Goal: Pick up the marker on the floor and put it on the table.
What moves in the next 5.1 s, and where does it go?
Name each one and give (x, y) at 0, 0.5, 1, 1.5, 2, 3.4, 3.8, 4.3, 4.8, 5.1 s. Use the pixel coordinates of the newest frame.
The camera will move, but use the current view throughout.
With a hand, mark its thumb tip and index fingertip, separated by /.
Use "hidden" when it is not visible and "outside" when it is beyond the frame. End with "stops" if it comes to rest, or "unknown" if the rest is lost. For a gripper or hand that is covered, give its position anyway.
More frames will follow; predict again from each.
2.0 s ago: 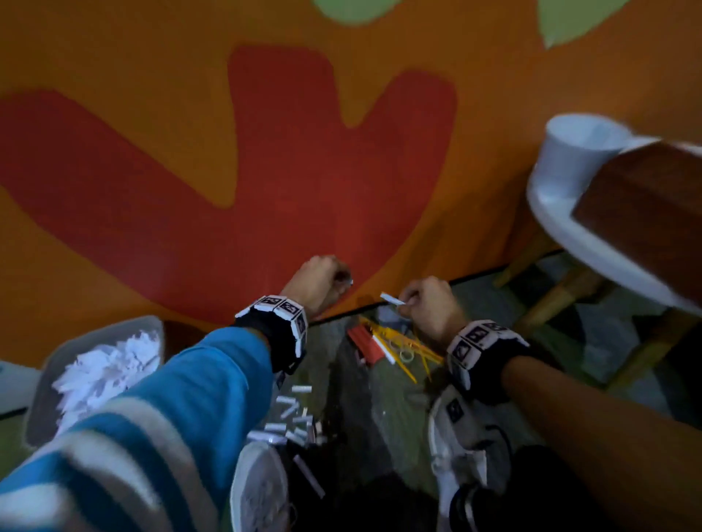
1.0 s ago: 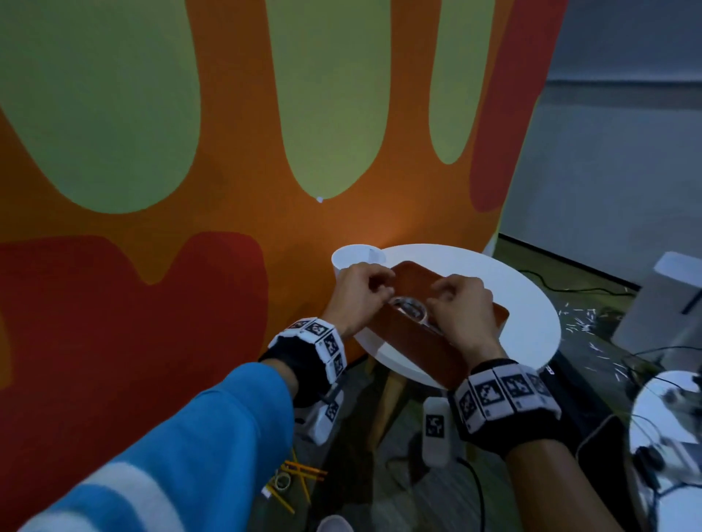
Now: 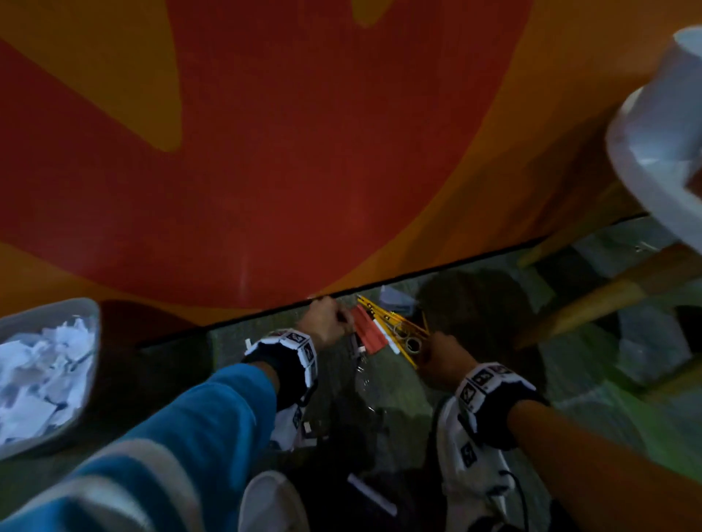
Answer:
red rectangular eraser: (367, 330) (367, 330) (366, 328) (351, 299) (462, 91) outside stops
slim white marker: (386, 336) (386, 336) (383, 332) (387, 318) (582, 122) hidden hidden hidden hidden hidden
yellow pencil: hidden hidden hidden hidden hidden hidden hidden (406, 343) (406, 343) (387, 323)
left hand: (342, 325)/(352, 328) (364, 320)/(367, 312) (375, 336)/(348, 319) (346, 291)/(336, 284) (461, 93)/(446, 67) outside (463, 193)/(455, 197) (377, 334)/(385, 340) (402, 340)/(401, 347) (398, 343)/(394, 356)
right hand: (420, 365)/(423, 359) (416, 334)/(415, 337) (392, 348)/(393, 342) (396, 331)/(403, 330) (608, 111)/(596, 128) outside (559, 248)/(555, 236) (432, 343)/(441, 338) (407, 352)/(408, 349) (399, 365)/(404, 374)

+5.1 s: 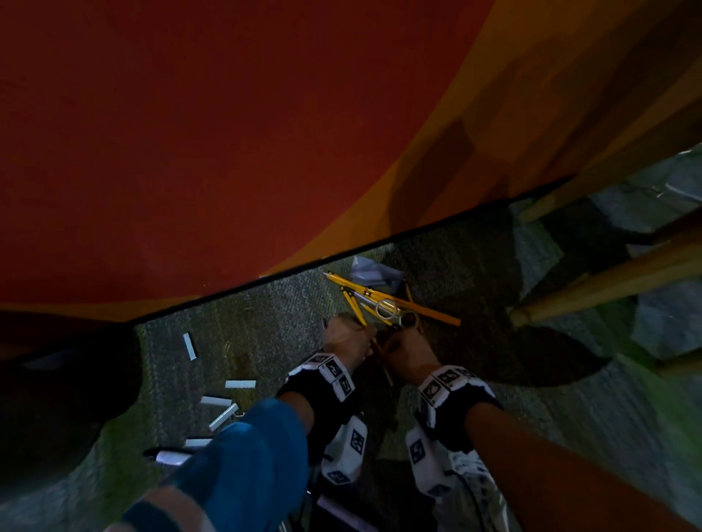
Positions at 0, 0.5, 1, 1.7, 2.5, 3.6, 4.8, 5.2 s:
yellow pencil: (358, 313) (365, 331) (366, 335) hidden hidden outside stops
yellow pencil: (373, 313) (383, 338) (398, 313) outside outside outside stops
yellow pencil: (412, 304) (412, 304) (412, 304) (412, 304) (412, 304) (412, 304) (395, 331) (368, 222)
orange pencil: (421, 310) (421, 310) (421, 310) (421, 310) (421, 310) (421, 310) (428, 309) (474, 233)
right hand: (377, 354)/(384, 365) (403, 372)/(401, 372) (398, 353)/(401, 349) unknown

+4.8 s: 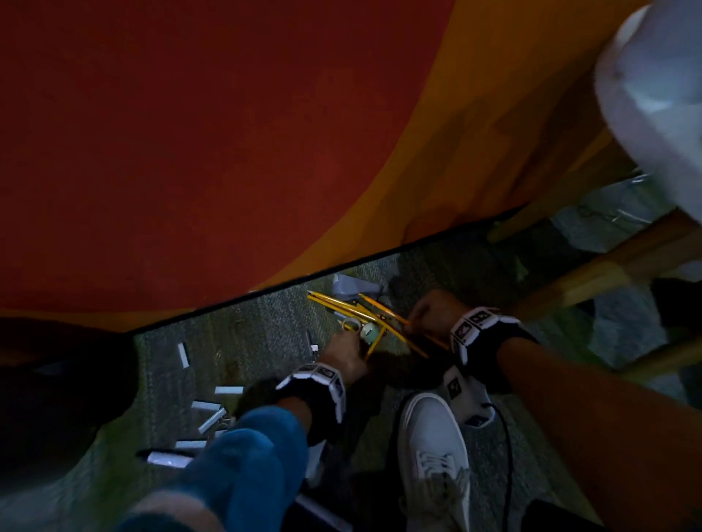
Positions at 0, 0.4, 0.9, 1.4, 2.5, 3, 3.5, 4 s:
yellow pencil: (375, 342) (340, 244) outside outside outside stops
orange pencil: (401, 320) (422, 251) outside outside outside hidden hidden hidden
yellow pencil: (362, 314) (362, 314) (362, 314) (362, 314) (362, 314) (362, 314) (345, 310) (353, 290)
left hand: (371, 367)/(361, 361) (315, 289)/(324, 294) outside outside (367, 241)/(370, 253) (315, 315)/(319, 324) (334, 299)/(328, 309) (320, 284)/(318, 295)
right hand: (409, 332)/(409, 329) (427, 275)/(437, 266) outside outside (411, 306)/(416, 311) (379, 311)/(380, 315) (359, 322)/(367, 327) (370, 323)/(377, 318)

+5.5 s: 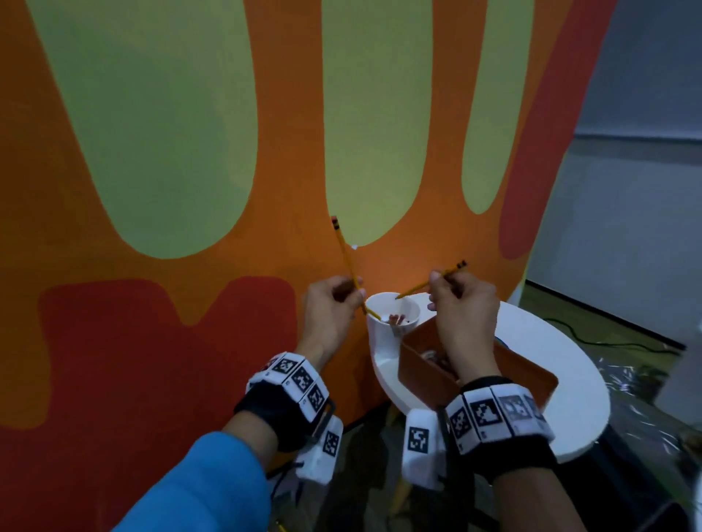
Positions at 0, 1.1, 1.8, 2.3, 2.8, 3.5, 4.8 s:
yellow pencil: hidden outside outside (264, 529) outside outside (365, 268)
yellow pencil: outside outside outside outside outside outside (427, 275)
left hand: (361, 289)/(361, 282) (336, 307)/(335, 308) outside outside outside outside (369, 270)/(371, 272)
right hand: (436, 271)/(429, 281) (348, 313)/(349, 305) outside outside outside outside (430, 268)/(422, 277)

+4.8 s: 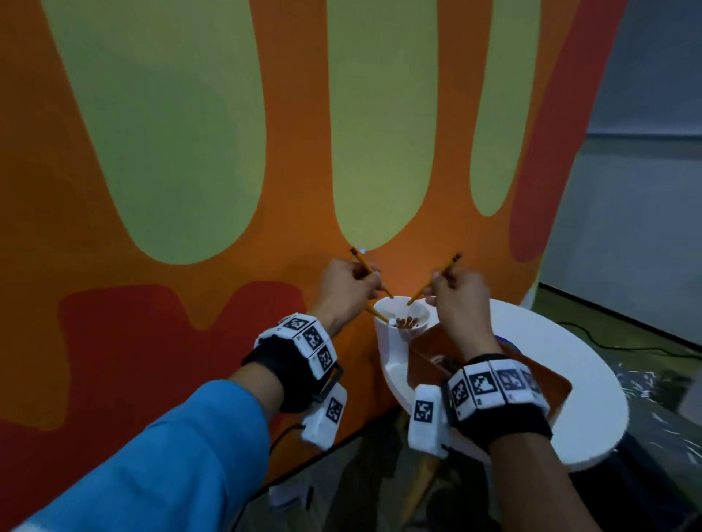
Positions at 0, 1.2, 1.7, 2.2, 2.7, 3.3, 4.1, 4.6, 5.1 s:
short yellow pencil: outside outside outside outside outside (254, 376) (399, 304) hidden hidden
gray pen: outside outside outside outside (276, 531) (270, 383) (419, 308) hidden hidden
left hand: (376, 275)/(378, 277) (214, 462)/(214, 464) outside outside outside (247, 388)/(245, 387) (392, 305)/(397, 295) (331, 306)/(332, 310) (116, 517)/(123, 519)
right hand: (437, 272)/(430, 282) (248, 453)/(252, 449) outside outside outside (274, 368)/(275, 372) (432, 302)/(425, 294) (357, 299)/(358, 292) (137, 529)/(144, 520)

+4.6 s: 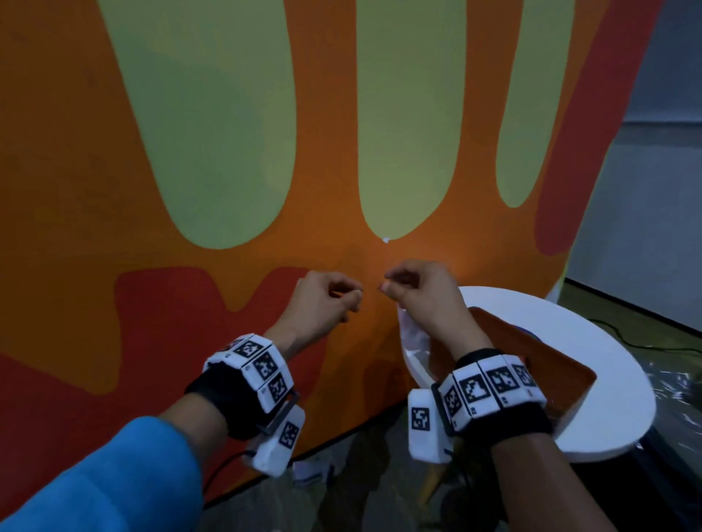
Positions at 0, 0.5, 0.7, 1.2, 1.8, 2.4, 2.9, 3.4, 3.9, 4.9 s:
silver staple strip: hidden hidden hidden outside outside (256, 371) (474, 328) hidden hidden hidden
silver staple strip: hidden hidden hidden outside outside (293, 375) (503, 337) hidden hidden hidden
left hand: (360, 289)/(361, 293) (165, 470)/(170, 473) outside outside outside (253, 382)/(257, 368) (468, 333)/(471, 325) (385, 334)/(383, 329) (187, 476)/(185, 480) outside
right hand: (385, 283)/(386, 277) (184, 480)/(189, 473) outside outside outside (298, 384)/(300, 383) (515, 350)/(509, 343) (422, 346)/(420, 331) (222, 490)/(228, 489) outside

